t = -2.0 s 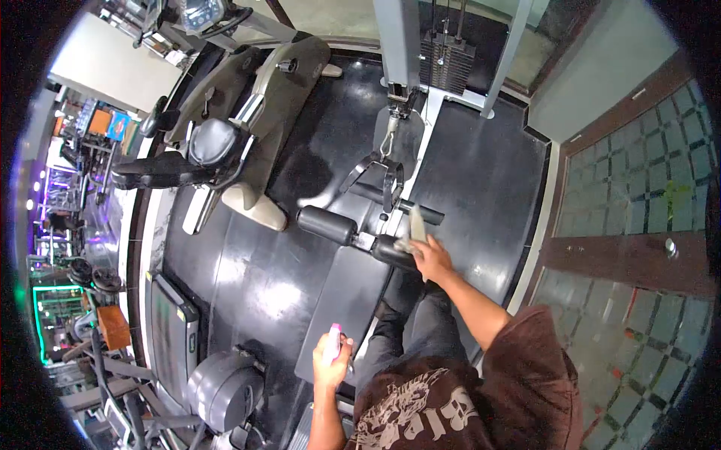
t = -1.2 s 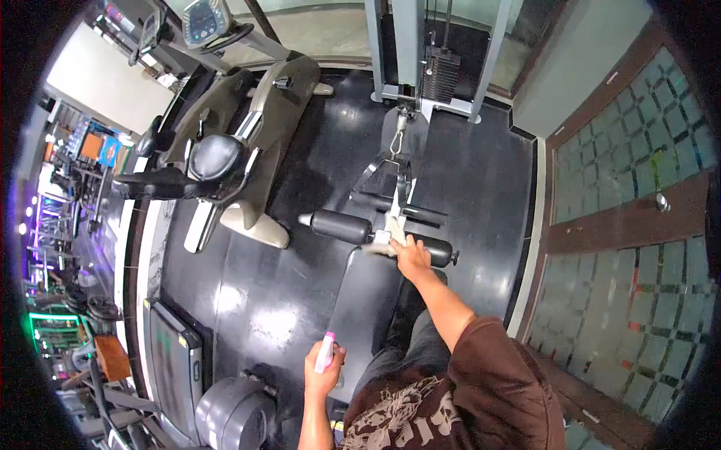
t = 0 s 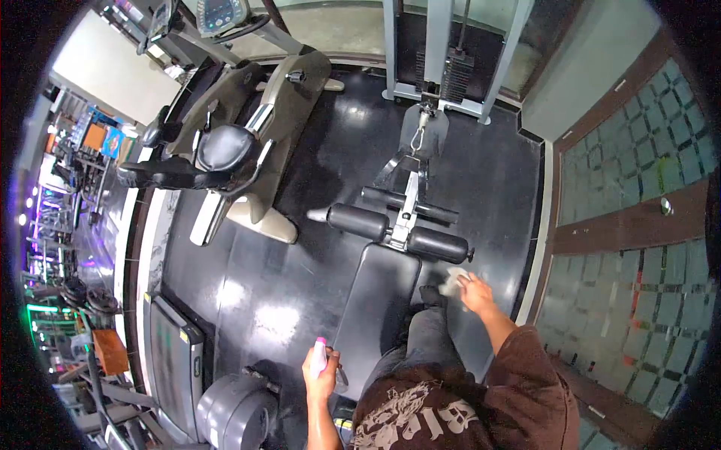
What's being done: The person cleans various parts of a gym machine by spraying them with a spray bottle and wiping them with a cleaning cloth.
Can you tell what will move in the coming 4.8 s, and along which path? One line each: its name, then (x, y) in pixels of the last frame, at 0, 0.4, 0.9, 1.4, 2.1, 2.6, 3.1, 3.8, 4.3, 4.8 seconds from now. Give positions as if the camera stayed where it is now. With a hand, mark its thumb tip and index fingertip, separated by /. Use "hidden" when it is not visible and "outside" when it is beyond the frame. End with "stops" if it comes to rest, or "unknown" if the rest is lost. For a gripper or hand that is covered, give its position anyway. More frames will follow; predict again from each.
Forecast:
clear spray bottle with pink nozzle: (322, 359) (331, 346) (321, 359) (331, 354) (341, 348) (359, 343) (424, 312) (462, 185) (424, 205) (428, 207)
beige cleaning cloth: (453, 281) (428, 237) (408, 242) (404, 224) (422, 243) (412, 240) (478, 253) (514, 258) (485, 275) (479, 236)
left hand: (338, 354)/(331, 352) (347, 341)/(340, 340) (336, 354)/(330, 355) (348, 351)/(341, 348) (357, 343)/(351, 341) (375, 338)/(369, 335) (438, 306)/(432, 305) (472, 184)/(467, 185) (432, 201)/(421, 202) (435, 202)/(425, 203)
right hand: (463, 287)/(459, 278) (442, 252)/(434, 239) (418, 246)/(418, 240) (414, 245)/(414, 237) (435, 258)/(431, 249) (418, 256)/(409, 244) (487, 267)/(478, 256) (517, 263)/(515, 256) (488, 280)/(485, 274) (483, 239)/(481, 233)

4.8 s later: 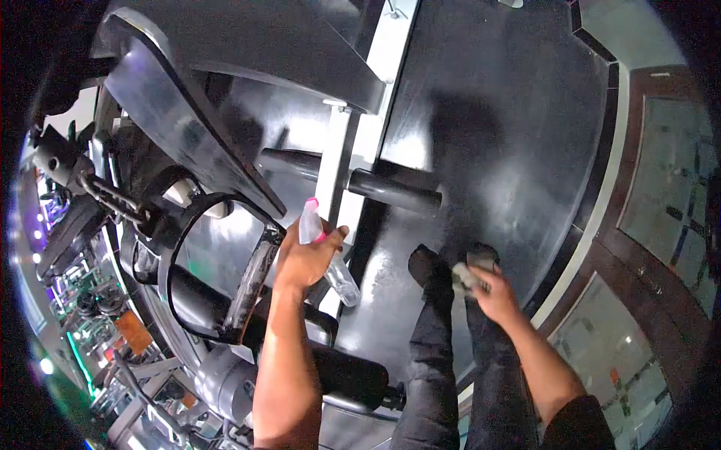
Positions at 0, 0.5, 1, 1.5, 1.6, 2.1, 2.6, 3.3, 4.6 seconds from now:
clear spray bottle with pink nozzle: (324, 250) (322, 247) (322, 239) stops
beige cleaning cloth: (467, 276) (336, 129) (319, 214) (329, 165) (322, 204) (324, 158) (347, 129) (367, 188) (367, 176)
left hand: (344, 234)/(323, 233) (347, 241)/(331, 238) (348, 250)/(334, 238) (345, 251)/(331, 235) (346, 246)/(334, 228) (345, 246)/(333, 229) (348, 249)/(337, 231) stops
right hand: (473, 286)/(473, 268) (344, 148)/(336, 118) (340, 246)/(338, 238) (327, 201)/(324, 183) (336, 242)/(333, 222) (335, 181)/(324, 164) (346, 156)/(338, 131) (378, 206)/(370, 193) (373, 195)/(361, 186)

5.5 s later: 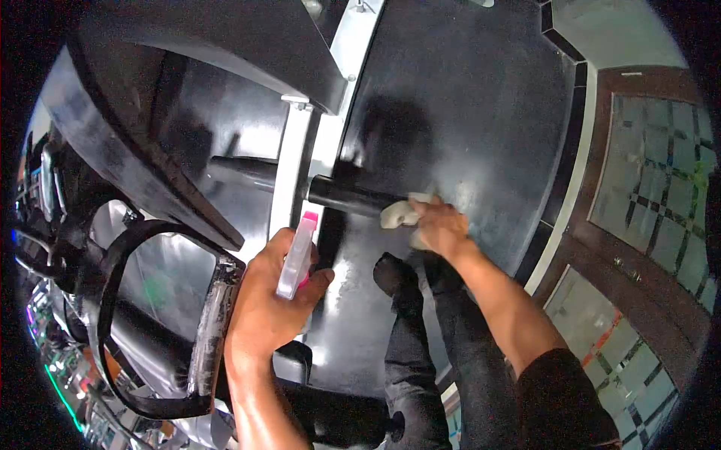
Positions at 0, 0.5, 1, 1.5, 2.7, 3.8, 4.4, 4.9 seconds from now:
clear spray bottle with pink nozzle: (299, 263) (302, 267) (304, 265) (305, 264) (303, 262) (311, 264) stops
beige cleaning cloth: (406, 214) (351, 195) (329, 177) (414, 197) (368, 189) (340, 173) (347, 183) (368, 209)
right hand: (424, 221)/(414, 204) (375, 219)/(352, 204) (359, 202)/(349, 195) (420, 202)/(408, 181) (373, 216)/(371, 201) (347, 187)/(346, 165) (348, 186)/(346, 165) (378, 225)/(372, 213)

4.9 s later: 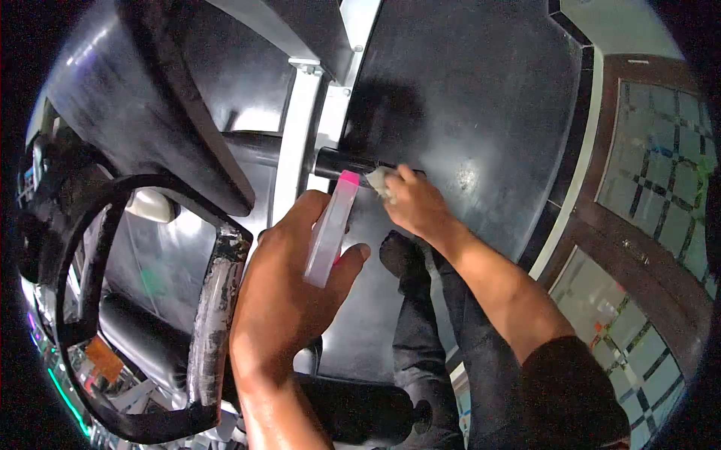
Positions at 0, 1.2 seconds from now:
beige cleaning cloth: (381, 182) (431, 181)
left hand: (362, 253)/(335, 227) (373, 263)/(347, 233)
right hand: (392, 199)/(386, 186) (432, 187)/(425, 175)

